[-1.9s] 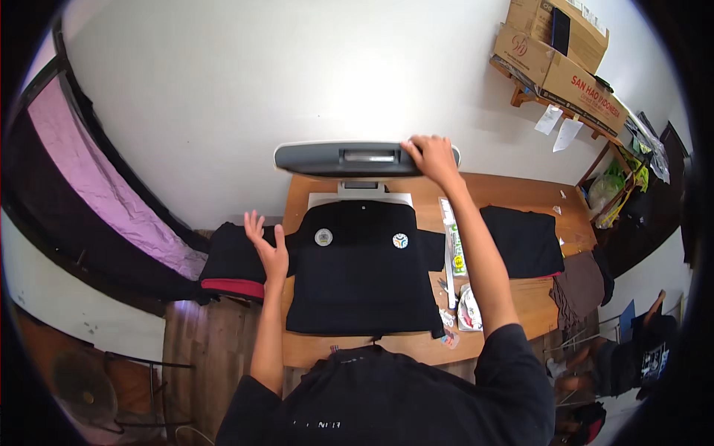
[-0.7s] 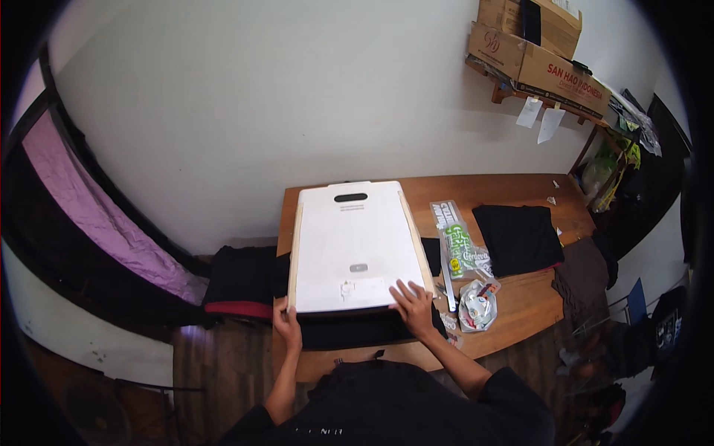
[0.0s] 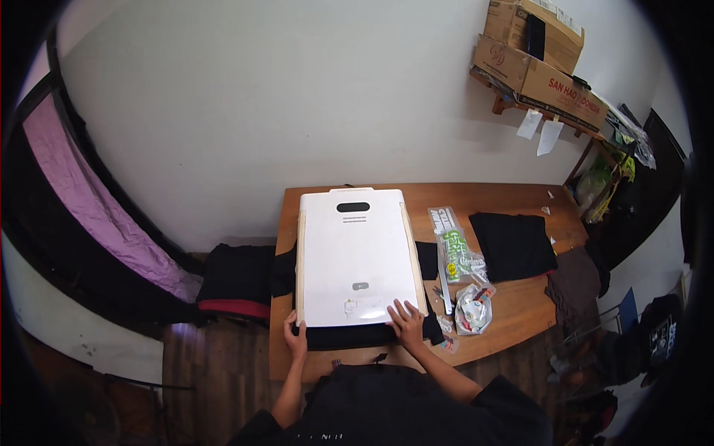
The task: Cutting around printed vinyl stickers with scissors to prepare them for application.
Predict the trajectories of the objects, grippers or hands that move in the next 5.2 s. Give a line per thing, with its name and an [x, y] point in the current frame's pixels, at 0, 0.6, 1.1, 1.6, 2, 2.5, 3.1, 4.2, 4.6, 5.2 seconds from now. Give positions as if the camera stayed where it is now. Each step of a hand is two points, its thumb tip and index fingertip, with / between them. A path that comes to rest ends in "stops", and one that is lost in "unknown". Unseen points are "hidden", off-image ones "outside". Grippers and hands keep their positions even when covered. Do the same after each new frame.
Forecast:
small black thread snips: [437, 293] [437, 293] [437, 293] [437, 293] [437, 293] [438, 295] [509, 329] [516, 264] [527, 249] [555, 261]
Cordova transfer sheet with yellow round logo: [460, 266] [460, 266] [460, 266] [460, 266] [460, 266] [460, 266] [453, 265] [436, 182] [434, 185] [446, 246]
left hand: [297, 319]/[292, 313] [279, 318]/[274, 311] [264, 327]/[256, 326] [301, 392]/[292, 392] [332, 437]/[329, 440] [331, 405]/[332, 407] [435, 268]/[423, 260] [354, 166]/[343, 158] [327, 175]/[312, 164] [367, 209]/[356, 186]
right hand: [384, 323]/[385, 308] [403, 364]/[405, 355] [438, 322]/[439, 320] [431, 305]/[428, 303] [438, 300]/[436, 298] [432, 298]/[433, 294] [508, 334]/[505, 337] [507, 264]/[497, 263] [503, 239]/[499, 243] [496, 260]/[487, 256]

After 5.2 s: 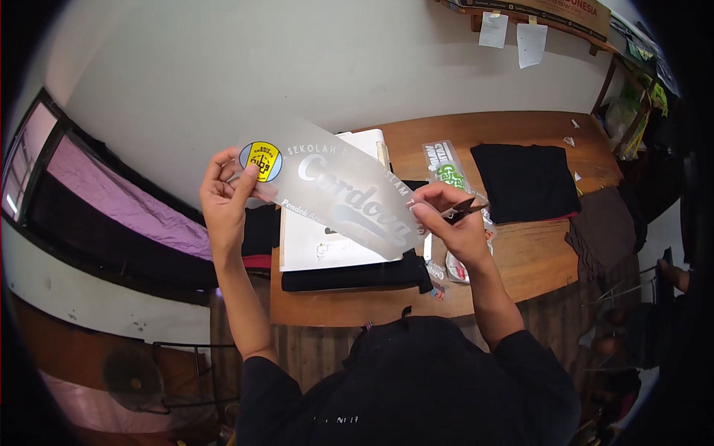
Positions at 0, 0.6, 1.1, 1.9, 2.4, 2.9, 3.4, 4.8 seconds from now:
small black thread snips: [466, 211] [417, 262] [430, 269] [430, 296] [419, 296] [419, 290] [408, 293] [396, 279]
Cordova transfer sheet with yellow round logo: [335, 187] [357, 233] [339, 234] [359, 266] [367, 268] [365, 265] [350, 259] [339, 253]
left hand: [248, 163]/[242, 145] [343, 232]/[355, 213] [349, 249]/[337, 219] [367, 286]/[359, 259] [376, 291]/[371, 266] [373, 290]/[367, 265] [360, 284]/[352, 262] [353, 281]/[347, 259]
right hand: [415, 203]/[408, 198] [389, 250]/[384, 227] [407, 264]/[407, 231] [417, 300]/[411, 286] [412, 302]/[411, 288] [409, 292]/[408, 278] [399, 296]/[403, 280] [387, 278]/[390, 266]

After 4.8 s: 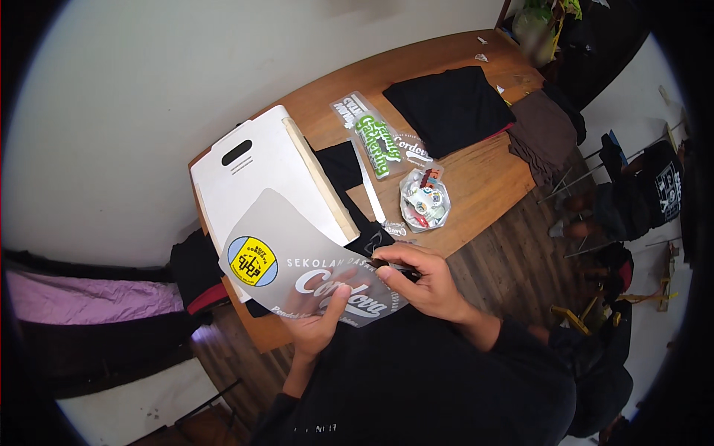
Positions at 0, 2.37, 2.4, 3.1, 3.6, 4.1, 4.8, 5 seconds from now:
small black thread snips: [385, 265] [373, 254] stops
right hand: [378, 271]/[373, 256] [367, 260]/[362, 246] stops

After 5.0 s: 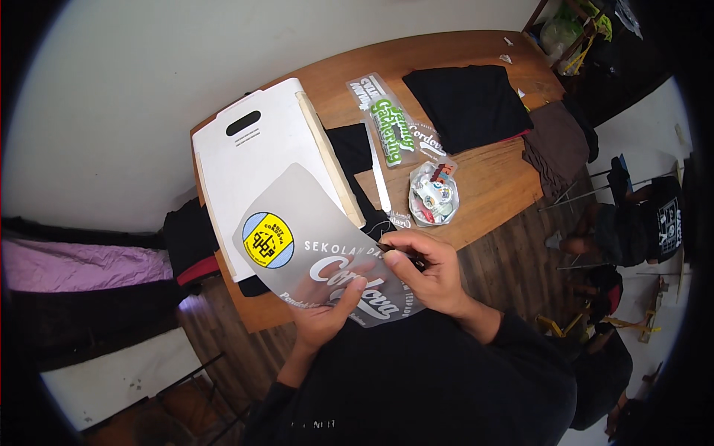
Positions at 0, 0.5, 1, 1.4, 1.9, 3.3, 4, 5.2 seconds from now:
left hand: [355, 285]/[339, 254] [361, 289]/[336, 260] [361, 288]/[342, 262] [362, 293]/[335, 264] [362, 292]/[338, 263] [368, 289]/[341, 252] stops

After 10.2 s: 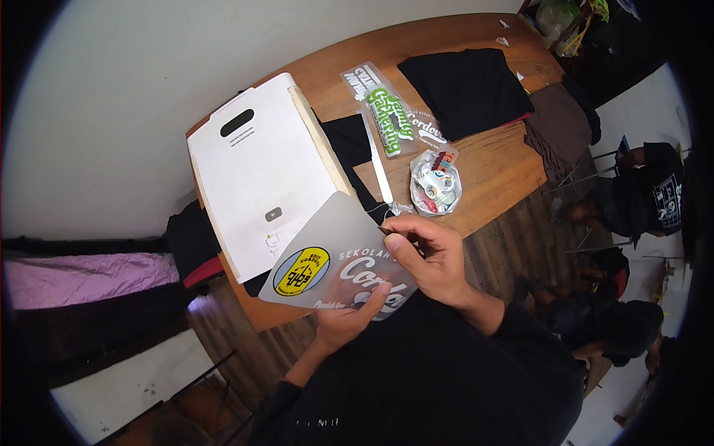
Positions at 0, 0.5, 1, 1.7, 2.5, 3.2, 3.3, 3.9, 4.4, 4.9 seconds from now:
small black thread snips: [392, 233] [391, 232] [389, 233] [383, 230] [377, 233] [381, 233] [382, 233] [383, 233] [379, 230] [381, 226]
right hand: [384, 241]/[376, 224] [384, 239]/[379, 228] [382, 238]/[377, 225] [377, 240]/[372, 222] [373, 242]/[361, 229] [377, 240]/[367, 229] [378, 239]/[368, 228] [378, 242]/[370, 225] [377, 240]/[364, 227] [378, 235]/[367, 221]

